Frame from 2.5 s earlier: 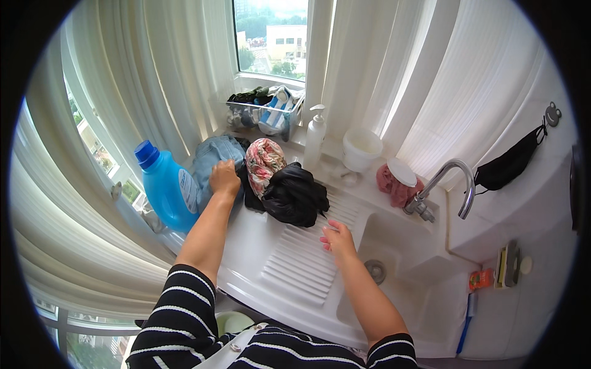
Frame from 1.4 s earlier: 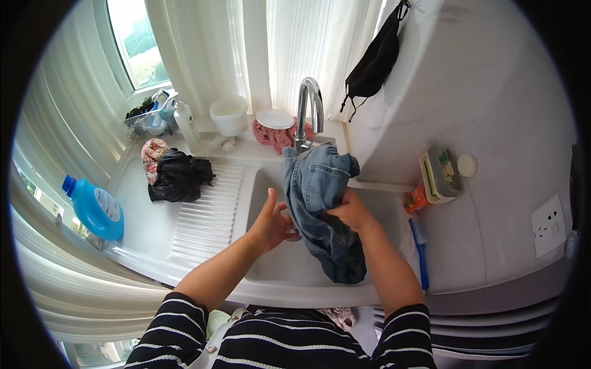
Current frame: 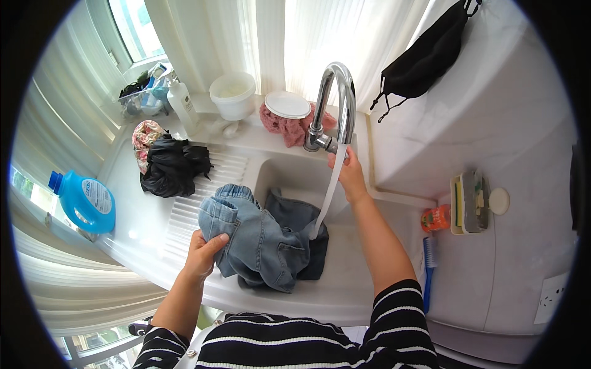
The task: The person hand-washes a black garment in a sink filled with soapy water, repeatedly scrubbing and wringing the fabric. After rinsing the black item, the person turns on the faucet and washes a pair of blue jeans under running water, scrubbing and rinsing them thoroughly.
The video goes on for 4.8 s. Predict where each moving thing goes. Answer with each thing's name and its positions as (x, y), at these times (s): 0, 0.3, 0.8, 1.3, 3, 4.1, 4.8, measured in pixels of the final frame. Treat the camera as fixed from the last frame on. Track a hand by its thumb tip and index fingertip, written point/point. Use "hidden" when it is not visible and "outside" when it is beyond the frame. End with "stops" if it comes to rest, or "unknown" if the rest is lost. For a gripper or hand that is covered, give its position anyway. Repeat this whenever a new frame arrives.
blue denim jeans: (263, 240) (275, 236) (275, 244) (279, 238) (287, 238) (303, 268) (307, 274)
left hand: (224, 236)/(231, 228) (265, 224)/(268, 222) (273, 232)/(265, 233) (277, 243)/(253, 234) (267, 211)/(268, 202) (280, 216)/(283, 225) (295, 241)/(297, 249)
right hand: (332, 154)/(338, 149) (302, 223)/(312, 226) (291, 252)/(295, 244) (267, 276)/(255, 269) (342, 234)/(332, 242) (319, 237)/(310, 236) (318, 240)/(312, 242)

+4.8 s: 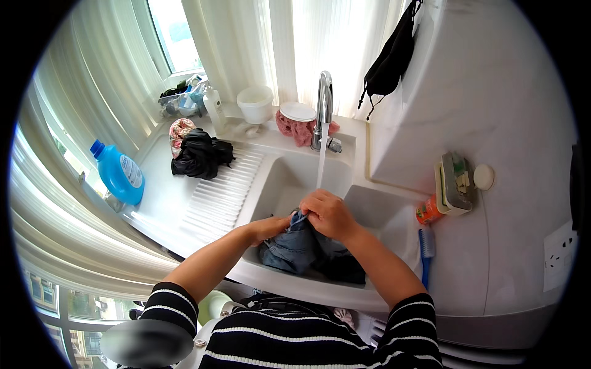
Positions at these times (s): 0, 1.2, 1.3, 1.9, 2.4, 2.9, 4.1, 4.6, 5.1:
blue denim jeans: (303, 247) (287, 234) (291, 233) (298, 228) (295, 228) (284, 232) (277, 223) (274, 229) (279, 227)
left hand: (296, 220)/(299, 232) (304, 277)/(306, 265) (302, 276)/(307, 265) (288, 207)/(300, 211) (292, 219)/(298, 214) (266, 191)/(283, 200) (233, 204)/(242, 183) (229, 185)/(248, 195) (258, 195)/(275, 196)
right hand: (311, 210)/(305, 209) (297, 228)/(309, 221) (294, 233)/(304, 228) (321, 186)/(317, 178) (318, 190)/(313, 181) (307, 196)/(301, 188) (264, 223)/(263, 208) (273, 225)/(273, 224) (307, 189)/(305, 187)

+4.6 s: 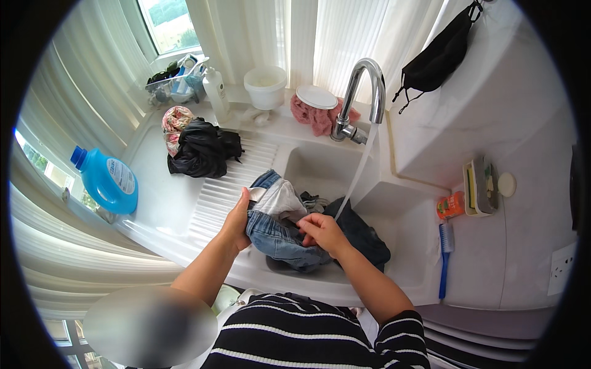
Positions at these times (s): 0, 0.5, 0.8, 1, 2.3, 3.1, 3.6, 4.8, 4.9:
blue denim jeans: (300, 232) (310, 233) (311, 230) (312, 230) (321, 225) (326, 228) (337, 237) (319, 220) (323, 213)
left hand: (246, 187)/(266, 195) (285, 199)/(301, 197) (280, 227)/(294, 205) (278, 220)/(289, 200) (292, 188)/(312, 190) (287, 170)/(301, 167) (299, 224)/(300, 232) (294, 161)/(306, 166) (300, 152)/(316, 158)
right hand: (298, 228)/(297, 227) (340, 190)/(335, 187) (329, 196)/(326, 199) (335, 196)/(343, 183) (351, 211)/(347, 210) (353, 215)/(369, 193) (380, 227)/(385, 232) (314, 242)/(335, 205) (320, 236)/(333, 213)

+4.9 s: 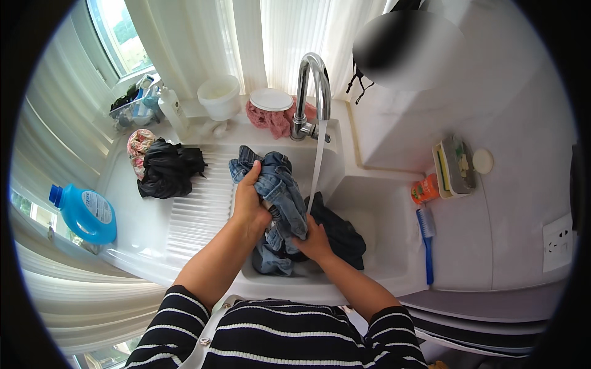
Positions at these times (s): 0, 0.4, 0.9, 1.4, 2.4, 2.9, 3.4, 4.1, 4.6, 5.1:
blue denim jeans: (291, 217) (321, 214) (301, 231) (317, 232) (304, 238) (302, 242) (329, 219) (302, 226) (302, 232) (309, 242)
left hand: (257, 160)/(274, 163) (263, 177)/(271, 175) (279, 216)/(263, 201) (306, 246)/(310, 212) (296, 210)/(289, 196) (285, 225)/(291, 200) (302, 194)/(303, 175) (301, 212)/(296, 199) (293, 223)/(286, 215) (289, 236)/(286, 245)
right hand: (293, 239)/(304, 214) (384, 182)/(383, 177) (312, 240)/(319, 206) (365, 221)/(359, 210) (295, 221)/(297, 201) (308, 243)/(304, 222) (369, 233)/(354, 222) (287, 248)/(296, 212) (329, 263)/(327, 233) (340, 216)/(330, 209)

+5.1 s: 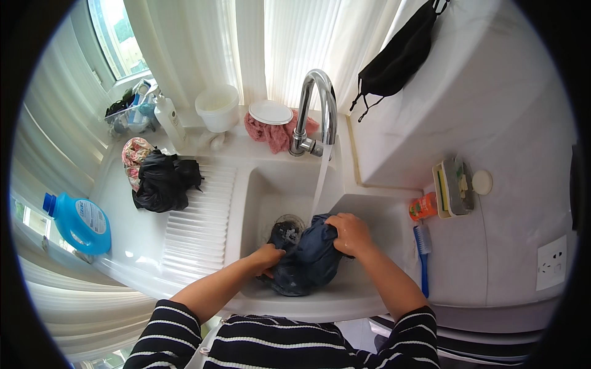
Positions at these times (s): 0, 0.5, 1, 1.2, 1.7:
left hand: (286, 251)/(283, 260) (284, 229)/(266, 218) (273, 214)/(272, 217) (280, 235)/(274, 235) (285, 235)/(280, 235)
right hand: (338, 234)/(329, 226) (314, 244)/(333, 229) (347, 252)/(343, 244) (334, 215)/(334, 206) (326, 156)/(326, 150)

